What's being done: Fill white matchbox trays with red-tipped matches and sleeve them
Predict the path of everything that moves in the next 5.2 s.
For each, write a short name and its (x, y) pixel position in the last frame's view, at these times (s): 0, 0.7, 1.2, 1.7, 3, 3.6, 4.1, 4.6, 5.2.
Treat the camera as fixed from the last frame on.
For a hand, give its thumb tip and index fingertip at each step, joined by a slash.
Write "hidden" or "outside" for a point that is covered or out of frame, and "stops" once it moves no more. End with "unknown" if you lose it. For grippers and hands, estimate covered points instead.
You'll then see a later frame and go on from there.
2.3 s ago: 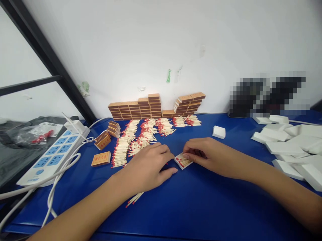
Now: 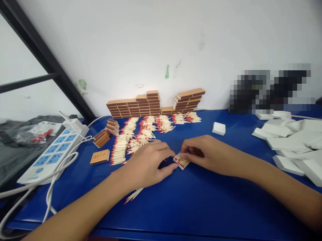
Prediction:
white matchbox tray with matches: (182, 160) (181, 160) (183, 159) (191, 158) (177, 161) (173, 154) (178, 162) (179, 161) (183, 164)
left hand: (178, 165)/(177, 161) (175, 166)/(174, 160) (172, 169)/(171, 156) (177, 175)/(171, 163) (180, 172)/(175, 160) (174, 164)/(170, 154) (179, 170)/(175, 158) (180, 171)/(177, 158) (183, 173)/(179, 161)
right hand: (181, 155)/(186, 160) (182, 155)/(186, 159) (184, 155)/(188, 160) (188, 156)/(197, 160) (180, 154)/(184, 158) (186, 139)/(187, 136) (186, 138)/(189, 140) (191, 137)/(194, 141) (172, 121)/(177, 126)

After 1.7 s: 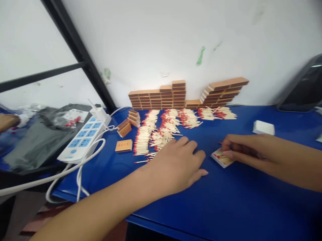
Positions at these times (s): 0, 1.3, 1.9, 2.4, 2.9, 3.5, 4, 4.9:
white matchbox tray with matches: (222, 157) (206, 159) (201, 151) (207, 160) (209, 159) (213, 163) (204, 149) (199, 144)
left hand: (205, 173)/(196, 160) (209, 171)/(203, 157) (202, 162)/(196, 150) (208, 169)/(203, 155) (209, 169)/(206, 156) (213, 173)/(208, 159) (206, 158)/(200, 148) (202, 151)/(196, 142)
right hand: (220, 155)/(228, 160) (211, 151)/(214, 157) (214, 135)/(215, 133) (216, 134)/(218, 137) (222, 134)/(225, 138) (196, 115)/(202, 120) (201, 115)/(202, 118) (206, 120)/(208, 123)

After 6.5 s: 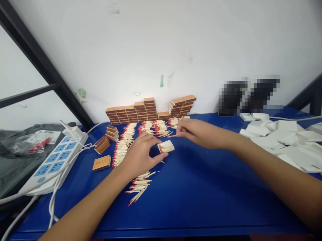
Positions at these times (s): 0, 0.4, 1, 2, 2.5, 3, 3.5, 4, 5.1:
small bunch of red-tipped matches: (173, 136) (166, 149) hidden hidden hidden hidden hidden hidden hidden
right hand: (176, 133)/(180, 137) (169, 149)/(171, 151) (180, 127)/(181, 128) (172, 145)/(173, 147) (167, 151)/(171, 152) (173, 152)/(171, 150) (180, 127)/(181, 126) (181, 129)/(185, 132) (183, 133)/(185, 135)

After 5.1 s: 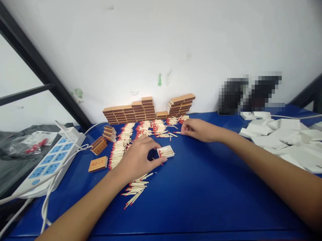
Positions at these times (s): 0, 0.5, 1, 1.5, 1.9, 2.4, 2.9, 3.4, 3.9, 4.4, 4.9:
white matchbox tray with matches: (166, 152) (165, 151) (165, 152) (167, 154) (164, 149) (165, 151) (167, 149) (163, 149) stops
red-tipped match: (178, 133) (165, 148) hidden hidden hidden hidden hidden hidden hidden hidden hidden
left hand: (166, 158)/(162, 150) (166, 158)/(161, 151) (167, 157)/(162, 150) (168, 159)/(164, 151) (165, 155)/(160, 148) (166, 155)/(161, 148) (167, 157)/(163, 150) (165, 154)/(160, 148) (163, 151)/(158, 145) (163, 152)/(158, 146) (164, 151)/(159, 148)
right hand: (181, 132)/(183, 134) (170, 148)/(172, 150) (170, 138)/(173, 141) (177, 128)/(179, 129) (175, 132)/(178, 135) (177, 123)/(181, 126) (174, 126)/(177, 129) (174, 126)/(177, 128) (165, 141)/(168, 144) (165, 145)/(166, 147) (164, 146)/(167, 148)

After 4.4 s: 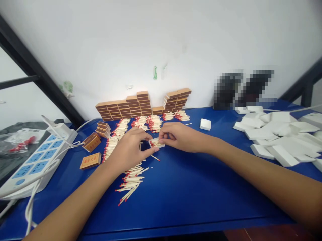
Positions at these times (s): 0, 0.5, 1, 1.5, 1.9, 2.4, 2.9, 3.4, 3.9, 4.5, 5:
left hand: (159, 146)/(153, 140) (160, 144)/(155, 142) (156, 143)/(152, 144) (156, 142)/(155, 142) (152, 135)/(152, 135) (157, 147)/(156, 134) (157, 154)/(156, 141) (157, 156)/(157, 143) (157, 154)/(156, 143) (157, 153)/(155, 141) (155, 144)/(150, 138)
right hand: (161, 139)/(162, 141) (160, 140)/(163, 142) (158, 143)/(162, 143) (165, 138)/(163, 141) (174, 124)/(167, 128) (176, 122)/(172, 124) (175, 123)/(172, 126) (172, 130)/(168, 134) (177, 118)/(175, 120) (172, 124)/(171, 127) (170, 126)/(167, 129)

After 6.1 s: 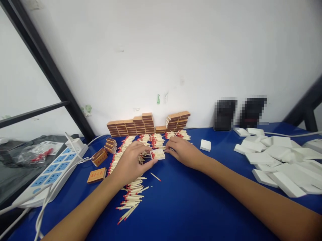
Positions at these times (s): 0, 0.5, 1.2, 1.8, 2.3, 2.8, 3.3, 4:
white matchbox tray with matches: (157, 155) (157, 153) (159, 155) (159, 158) (162, 159) (163, 163) stops
left hand: (155, 158)/(153, 151) (155, 159)/(152, 151) (158, 162)/(155, 153) (159, 163)/(157, 154) (160, 167)/(157, 159) (161, 168)/(157, 157) (159, 164)/(157, 154) (160, 167)/(158, 156)
right hand: (167, 149)/(168, 151) (169, 145)/(171, 148) (161, 152)/(160, 155) (161, 153)/(161, 155) (161, 156)/(162, 157) (166, 147)/(167, 150) (170, 144)/(172, 145) (169, 147)/(171, 148)

